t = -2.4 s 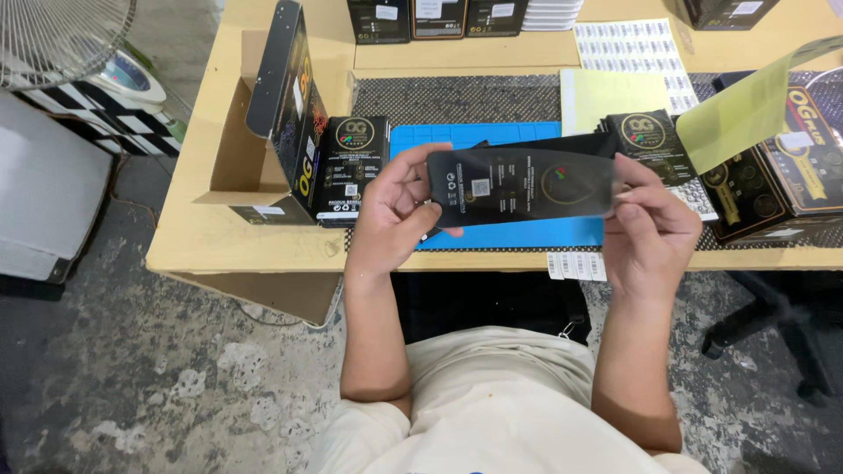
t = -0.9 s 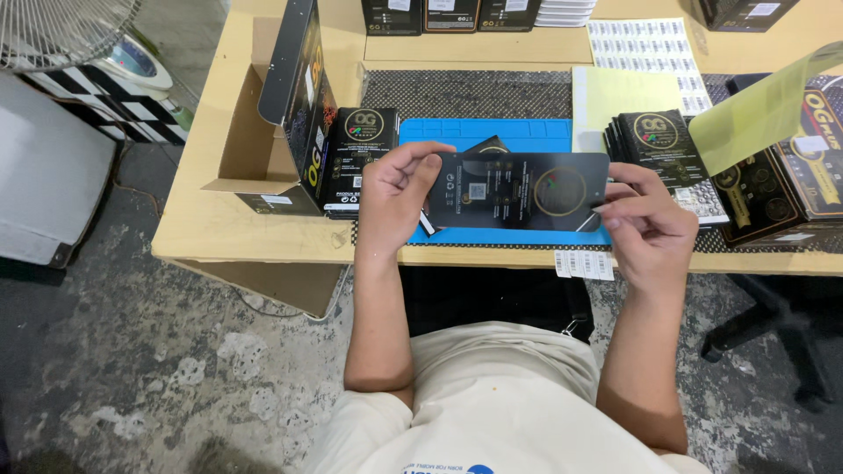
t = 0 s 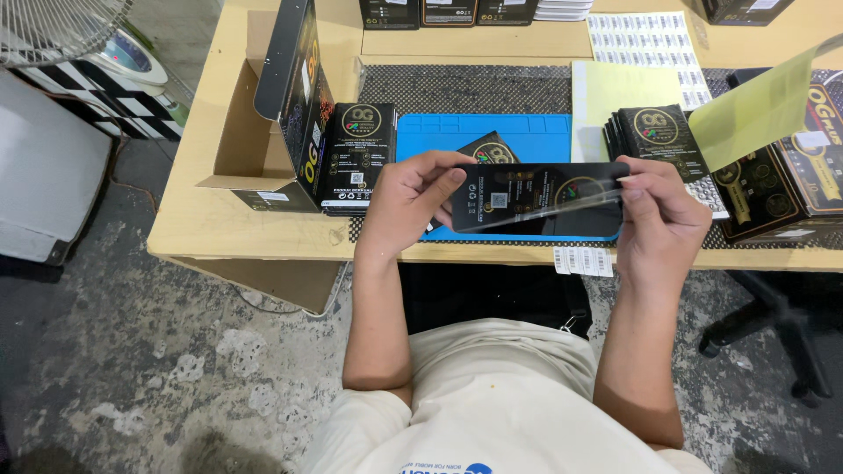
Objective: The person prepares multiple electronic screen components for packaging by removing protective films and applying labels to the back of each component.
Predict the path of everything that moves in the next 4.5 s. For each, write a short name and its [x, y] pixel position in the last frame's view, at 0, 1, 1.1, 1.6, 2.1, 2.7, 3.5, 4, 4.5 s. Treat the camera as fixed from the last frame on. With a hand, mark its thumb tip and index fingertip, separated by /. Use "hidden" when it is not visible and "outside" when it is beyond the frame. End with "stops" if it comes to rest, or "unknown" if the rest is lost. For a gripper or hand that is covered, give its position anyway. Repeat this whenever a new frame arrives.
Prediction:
phone screen with printed film and orange flex cable: [537, 199] [522, 215] [521, 216] [520, 215] [531, 220] [532, 205] [540, 153] [510, 153] [509, 127]
left hand: [460, 172]/[474, 166] [446, 182]/[460, 172] [443, 183]/[457, 173] [449, 183]/[461, 170] [467, 187]/[479, 176] [451, 179]/[463, 168] [458, 161]/[466, 142] [425, 168]/[431, 145] [427, 146]/[432, 126]
right hand: [627, 183]/[629, 181] [623, 168]/[620, 162] [618, 166]/[614, 160] [621, 160]/[614, 156] [650, 141]/[642, 156] [637, 213]/[630, 229] [494, 267]/[496, 175] [550, 230]/[563, 148] [601, 197]/[608, 133]

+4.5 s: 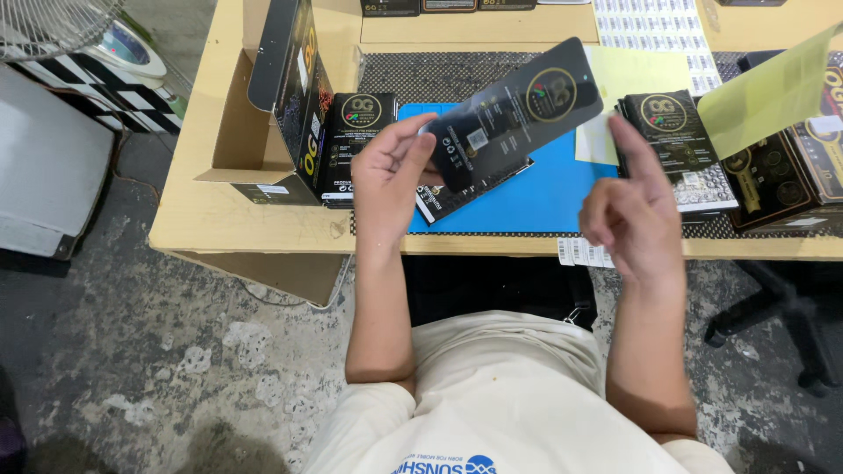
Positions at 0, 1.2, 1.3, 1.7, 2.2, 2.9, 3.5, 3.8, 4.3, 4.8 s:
phone screen with printed film and orange flex cable: [514, 116] [593, 133] [592, 134] [581, 140] [552, 127] [508, 143] [528, 168] [540, 176] [545, 180] [545, 186]
left hand: [429, 137]/[434, 116] [545, 218]/[546, 166] [543, 219]/[544, 169] [535, 215]/[533, 156] [548, 187]/[547, 130] [506, 230]/[516, 155] [516, 248]/[524, 159] [517, 255]/[534, 163] [517, 262]/[544, 167] [514, 265]/[542, 174]
right hand: [608, 187]/[616, 121] [591, 172]/[575, 173] [595, 169]/[573, 174] [572, 191]/[565, 174] [529, 208]/[560, 153] [511, 270]/[511, 254] [612, 289]/[626, 253] [617, 291]/[617, 254] [623, 276]/[614, 258] [624, 261]/[614, 250]

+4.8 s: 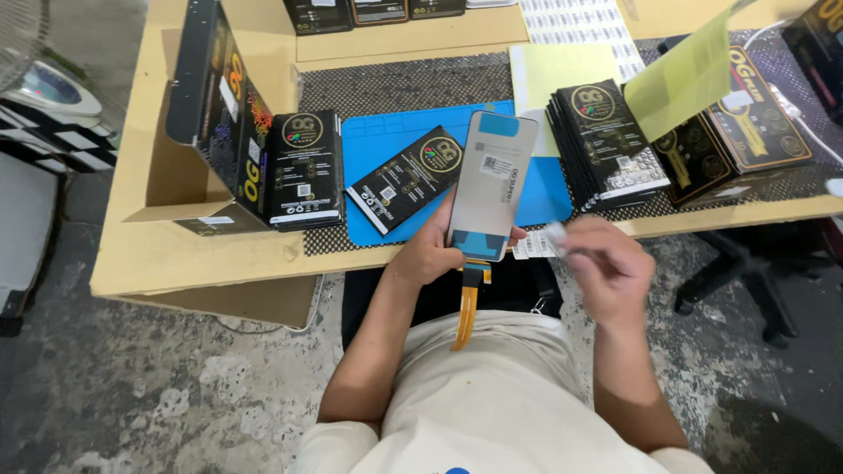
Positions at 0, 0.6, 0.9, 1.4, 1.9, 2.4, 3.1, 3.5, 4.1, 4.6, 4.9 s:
phone screen with printed film and orange flex cable: [490, 186] [489, 181] [488, 174] [494, 187] [450, 160] [458, 163] [450, 164] [453, 164] [490, 193] [507, 202] [492, 182]
small white barcode sticker: [556, 237] [478, 192] [480, 190] [479, 196] [445, 168] hidden hidden hidden hidden hidden hidden
left hand: [470, 267]/[486, 174] [466, 261]/[475, 176] [469, 256]/[476, 174] [467, 262]/[482, 180] [453, 242]/[445, 164] [472, 235]/[459, 165] [453, 216]/[444, 157] [455, 223]/[440, 160] [475, 254]/[476, 184] [474, 256]/[487, 193] [475, 236]/[466, 170]
right hand: [569, 250]/[559, 240] [469, 187]/[479, 170] [466, 187]/[494, 154] [460, 196]/[554, 107] [478, 275]/[525, 184] [491, 274]/[520, 207] [510, 267]/[534, 217] [501, 262]/[535, 208] [519, 212]/[594, 133] [530, 188]/[587, 105] [485, 224]/[492, 176]

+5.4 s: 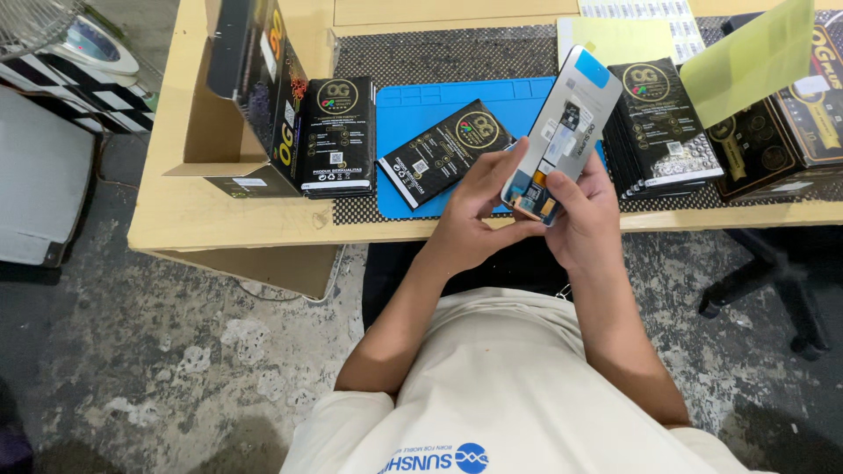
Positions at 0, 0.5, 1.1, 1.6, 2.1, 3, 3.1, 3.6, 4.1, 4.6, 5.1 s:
phone screen with printed film and orange flex cable: [562, 134] [541, 136] [511, 217] [511, 217] [578, 173] [692, 110] [689, 112] [675, 124] hidden hidden hidden
black OG packaging sleeve: [445, 154] [445, 154] [445, 154] [445, 154] [451, 152] [516, 202] [520, 203] [523, 199] [519, 194] [546, 157] [693, 100]
left hand: [543, 230]/[518, 140] [523, 242]/[537, 219] [497, 194]/[516, 172] [485, 145]/[498, 128] [489, 170]/[458, 108] [540, 235]/[538, 148] [550, 241]/[543, 145] [540, 232]/[549, 141] [542, 226]/[529, 131] [589, 207]/[493, 93] [654, 190]/[670, 132]
right hand: [550, 173]/[560, 141] [541, 188]/[552, 123] [517, 256]/[509, 169] [519, 252]/[512, 188] [569, 204]/[589, 169] [637, 143]/[717, 119] [631, 144]/[715, 119] [620, 146]/[672, 124] [595, 188]/[579, 160] [544, 230]/[552, 210] [724, 145]/[751, 110]

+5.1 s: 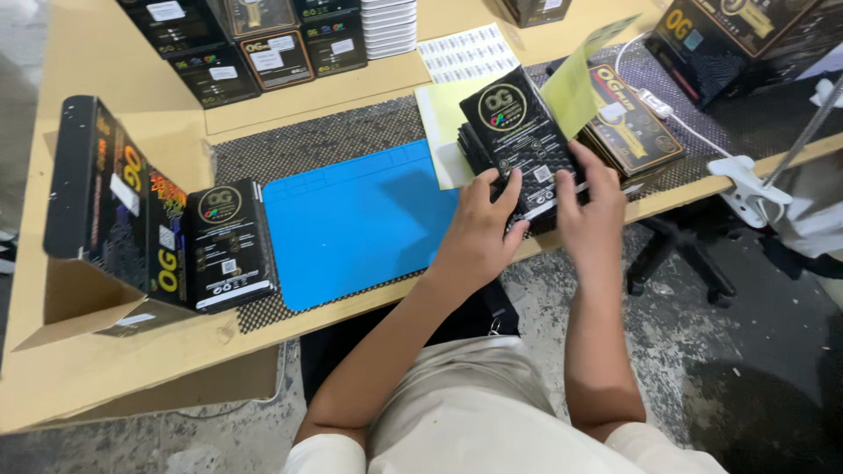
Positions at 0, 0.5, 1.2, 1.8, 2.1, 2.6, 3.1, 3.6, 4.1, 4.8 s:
black OG packaging sleeve: [523, 145] [514, 166] [506, 171] stops
black OG packaging sleeve: [227, 242] [227, 242] [213, 260] [241, 264] [269, 281] [363, 232] [373, 249] [383, 272] [371, 264] [339, 241]
phone screen with printed film and orange flex cable: hidden hidden hidden hidden hidden hidden hidden hidden [518, 218] [547, 218]
left hand: [524, 221]/[517, 172] [521, 219]/[517, 183] [248, 325]/[240, 284] [260, 314]/[272, 295] [275, 349]/[290, 340] [370, 279]/[289, 223] [379, 286]/[318, 226] [392, 306]/[347, 236] [390, 291]/[327, 223] [349, 261]/[325, 236]
right hand: [562, 173]/[570, 142] [541, 183]/[553, 160] [336, 289]/[322, 269] [287, 301]/[276, 256] [322, 255]/[332, 199] [423, 248]/[446, 215] [452, 227]/[446, 216] [430, 273]/[423, 278] [554, 216]/[551, 221] [599, 206]/[602, 233]

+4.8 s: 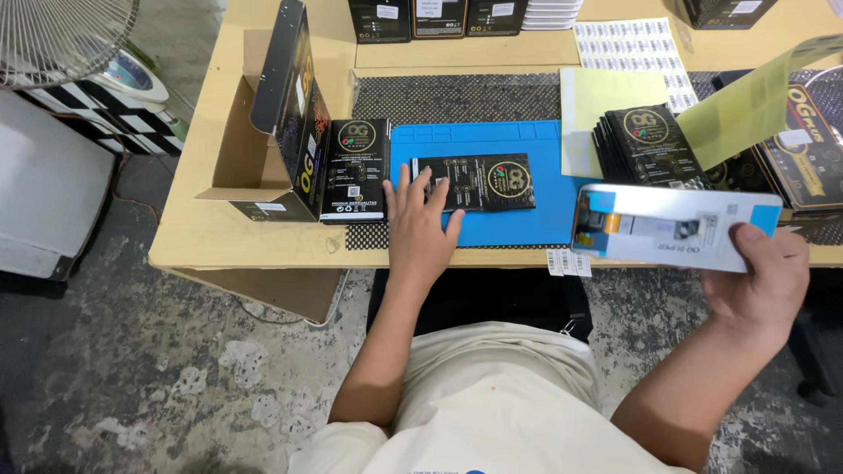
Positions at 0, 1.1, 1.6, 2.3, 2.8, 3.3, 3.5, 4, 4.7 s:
phone screen with printed film and orange flex cable: [676, 228] [559, 257] [506, 206] [494, 170] [495, 174] [491, 171] [485, 167] stops
left hand: [462, 210]/[446, 181] [527, 320]/[561, 261] [504, 313]/[504, 217] [493, 244]/[493, 181] [485, 216]/[481, 170] [481, 213]/[484, 168] stops
right hand: [746, 231]/[738, 260] [570, 241]/[581, 200] [558, 242]/[568, 187] [508, 241]/[547, 184] [484, 245]/[535, 184] [486, 250]/[532, 182] [492, 240]/[535, 177] [491, 242]/[525, 178] [486, 248]/[524, 180]

